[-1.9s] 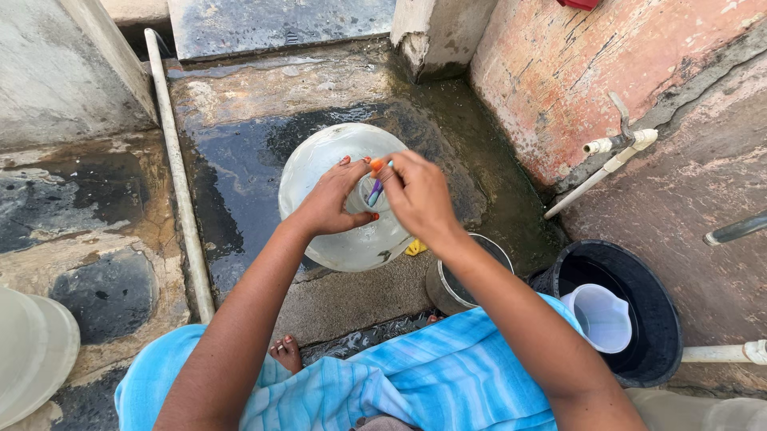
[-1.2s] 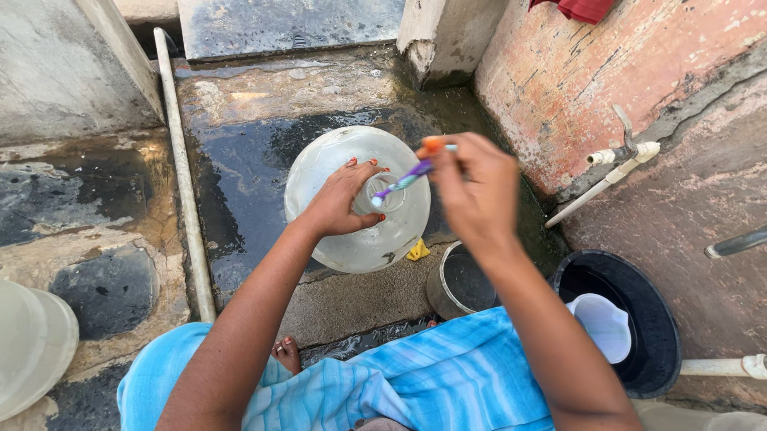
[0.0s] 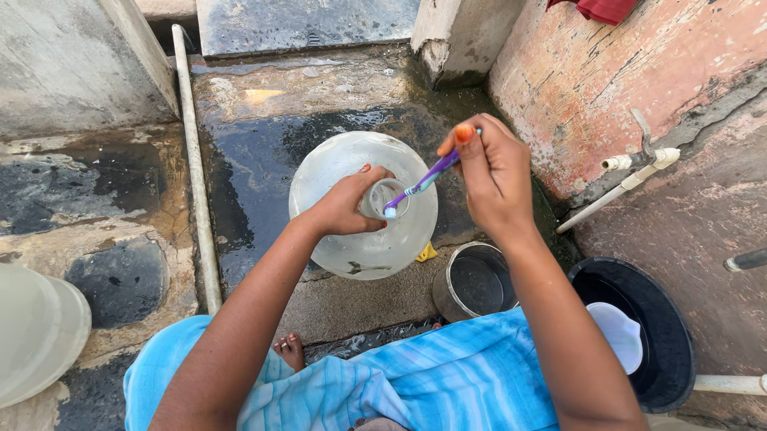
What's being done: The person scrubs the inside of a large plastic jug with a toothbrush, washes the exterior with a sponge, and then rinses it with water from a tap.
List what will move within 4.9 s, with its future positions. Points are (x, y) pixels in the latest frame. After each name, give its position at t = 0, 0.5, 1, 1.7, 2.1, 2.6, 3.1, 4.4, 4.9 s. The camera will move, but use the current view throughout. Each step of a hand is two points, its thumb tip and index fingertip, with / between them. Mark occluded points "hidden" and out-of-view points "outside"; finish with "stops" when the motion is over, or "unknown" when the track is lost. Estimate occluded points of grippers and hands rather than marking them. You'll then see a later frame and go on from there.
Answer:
purple and teal toothbrush: (431, 175) (412, 172) (406, 176) (415, 183) (408, 186) (404, 179) (396, 181) (406, 185) (405, 194)
left hand: (384, 226)/(395, 180) (393, 217)/(383, 167) (381, 228)/(394, 177) (386, 225)/(397, 174) (381, 235)/(395, 180) (374, 225)/(391, 174) (394, 216)/(385, 161) (397, 220)/(391, 170) (373, 233)/(401, 180)
right hand: (459, 131)/(445, 155) (433, 132)/(424, 152) (424, 140)/(416, 157) (436, 148)/(431, 164) (428, 149)/(421, 170) (426, 142)/(418, 158) (405, 156)/(399, 166) (418, 159)/(412, 169) (409, 169)/(405, 185)

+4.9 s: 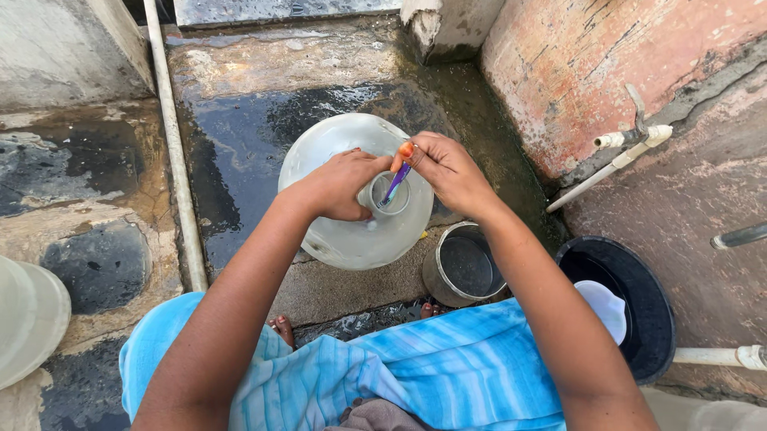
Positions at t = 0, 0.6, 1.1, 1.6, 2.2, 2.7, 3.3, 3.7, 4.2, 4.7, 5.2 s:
purple and teal toothbrush: (398, 178) (399, 175) (397, 187) (398, 187) (399, 186) (397, 216) (403, 171) (395, 191) (392, 189) (389, 187) (400, 210)
left hand: (366, 219)/(394, 164) (388, 208)/(390, 157) (359, 227)/(390, 176) (391, 241)/(399, 187) (366, 228)/(383, 182) (364, 233)/(388, 208) (378, 207)/(381, 156) (358, 228)/(391, 177) (392, 210)/(389, 169) (366, 224)/(397, 172) (375, 232)/(400, 199)
right hand: (403, 153)/(398, 169) (401, 149)/(402, 158) (410, 160)/(401, 178) (383, 201)/(393, 191) (416, 159)/(401, 174) (384, 203)/(399, 199) (430, 143)/(409, 160) (405, 164)/(397, 181) (382, 192)/(386, 184) (412, 176)/(402, 176) (397, 201)/(400, 192)

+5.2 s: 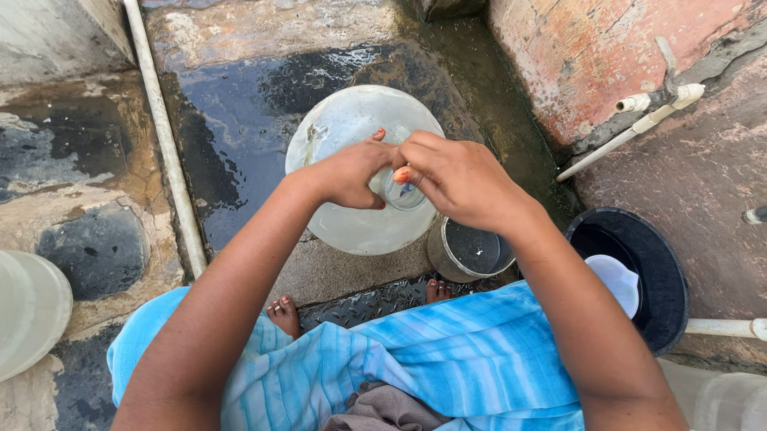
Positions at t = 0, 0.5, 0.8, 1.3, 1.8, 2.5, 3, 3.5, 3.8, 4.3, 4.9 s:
large translucent plastic jug: (364, 170) (364, 167) (363, 160) (359, 163) (361, 165) (366, 166) (364, 169) (353, 162) (343, 174) (346, 166) (354, 164)
purple and teal toothbrush: (405, 188) (423, 179) (409, 157) (410, 157) (405, 167) (440, 163) (413, 161) (396, 154) (418, 146) (441, 137) (423, 142)
left hand: (378, 209)/(404, 174) (379, 199)/(412, 158) (378, 191)/(404, 144) (380, 190)/(400, 139) (385, 195)/(408, 141) (381, 194)/(408, 149) (380, 193)/(404, 151) (398, 174)/(384, 120) (381, 200)/(403, 144) (384, 186)/(398, 129) (400, 188)/(406, 125)
right hand: (402, 178)/(404, 168) (443, 157)/(440, 163) (418, 125)/(414, 137) (417, 125)/(407, 138) (405, 136)/(410, 147) (470, 128)/(466, 144) (432, 128)/(425, 140) (399, 157)/(392, 150) (438, 130)/(430, 129) (478, 120)/(468, 114) (442, 129)/(433, 126)

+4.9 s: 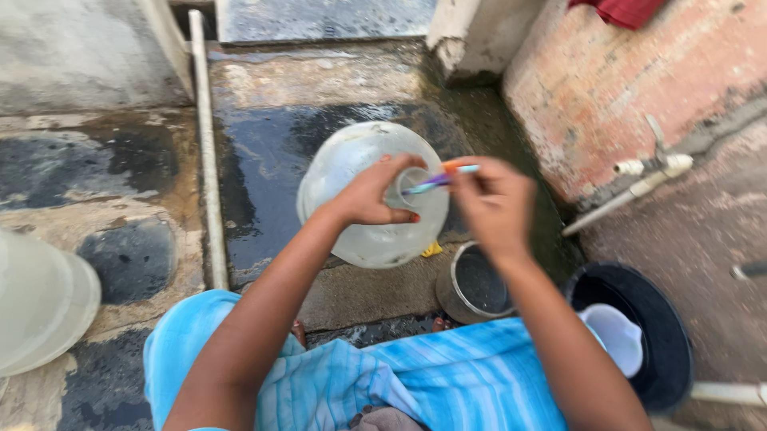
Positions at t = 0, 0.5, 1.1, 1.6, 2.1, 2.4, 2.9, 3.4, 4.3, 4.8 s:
large translucent plastic jug: (374, 195) (391, 176) (397, 181) (413, 181) (410, 173) (396, 166) (397, 151) (409, 164) (372, 191) (375, 192)
purple and teal toothbrush: (439, 180) (423, 163) (389, 153) (413, 158) (410, 150) (398, 149) (380, 135) (412, 136) (425, 157) (411, 154)
white plastic mug: (614, 339) (614, 339) (614, 339) (589, 322) (615, 270) (518, 191) (465, 206) (470, 211) stops
left hand: (413, 220)/(424, 165) (426, 173)/(436, 159) (412, 159)/(407, 162) (437, 160)/(432, 164) (434, 151)/(430, 156) (421, 148)/(417, 157) (404, 131)/(404, 137) (434, 137)/(431, 144) (426, 167)/(434, 161) (413, 165)/(419, 157)
right hand: (456, 170)/(448, 167) (498, 155)/(503, 129) outside (537, 310)/(557, 322) (578, 282)/(584, 279) (506, 219)/(500, 215) (449, 237)/(458, 231) outside outside (754, 244)/outside

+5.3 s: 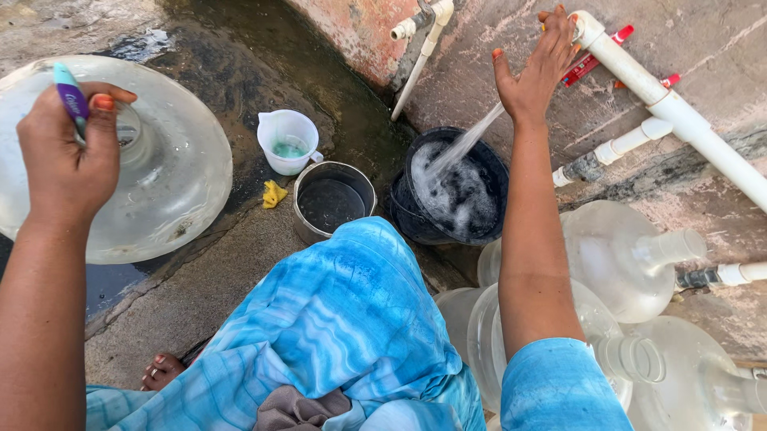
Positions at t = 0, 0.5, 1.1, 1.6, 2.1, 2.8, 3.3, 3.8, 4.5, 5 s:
large translucent plastic jug: (105, 159) (111, 159) (125, 163) (157, 154) (163, 149) stops
purple and teal toothbrush: (74, 102) (59, 102) (162, 105) (250, 100) (250, 94) (243, 91) (243, 92) (243, 94) (240, 93) (229, 86)
left hand: (109, 94)/(123, 102) (97, 105)/(112, 112) (173, 112)/(182, 105) (253, 110)/(251, 99) (255, 103)/(255, 97) (246, 102)/(250, 96) (248, 101)/(247, 97) (247, 103)/(249, 97) (245, 102)/(247, 97) (235, 95)/(243, 92)
right hand: (494, 48)/(551, 14) (510, 56)/(559, 26) (507, 48)/(559, 19) (510, 45)/(561, 13) (506, 32)/outside (519, 37)/outside (517, 36)/outside (515, 38)/outside (511, 41)/(552, 1) (509, 51)/(552, 11)

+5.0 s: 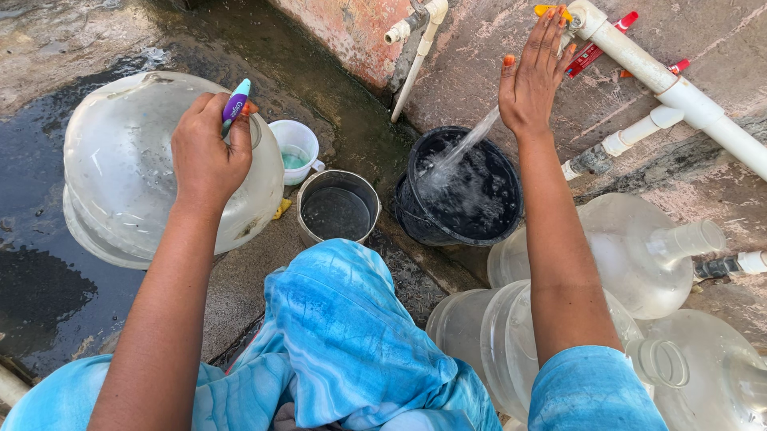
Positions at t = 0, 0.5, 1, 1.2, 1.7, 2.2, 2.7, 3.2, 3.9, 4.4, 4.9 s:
large translucent plastic jug: (171, 169) (168, 165) (174, 184) (158, 196) (137, 205) (134, 204) (138, 212) (138, 215) (164, 197) (160, 193) (174, 200)
purple and teal toothbrush: (235, 105) (227, 101) (210, 102) (172, 116) (158, 116) (163, 130) (164, 125) (187, 138) (177, 135) (187, 139) (153, 203)
yellow tap lever: (552, 12) outside outside outside outside outside outside outside outside outside hidden
left hand: (241, 114)/(248, 110) (235, 114)/(238, 105) (223, 121)/(217, 105) (209, 139)/(195, 108) (204, 190)/(186, 140) (199, 198)/(176, 139) (202, 191)/(156, 133) (195, 208)/(167, 141) (227, 191)/(138, 139) (191, 204)/(156, 141) (209, 219)/(194, 158)
right hand: (508, 56)/(549, 15) (496, 18)/outside (196, 110)/(187, 83) (163, 102)/(161, 100) (160, 75)/(149, 78) (163, 91)/(167, 99) (152, 79)/(166, 100) (185, 104)/(187, 120) (165, 103)/(169, 117) (187, 106)/(185, 125) (145, 187)/(138, 170)

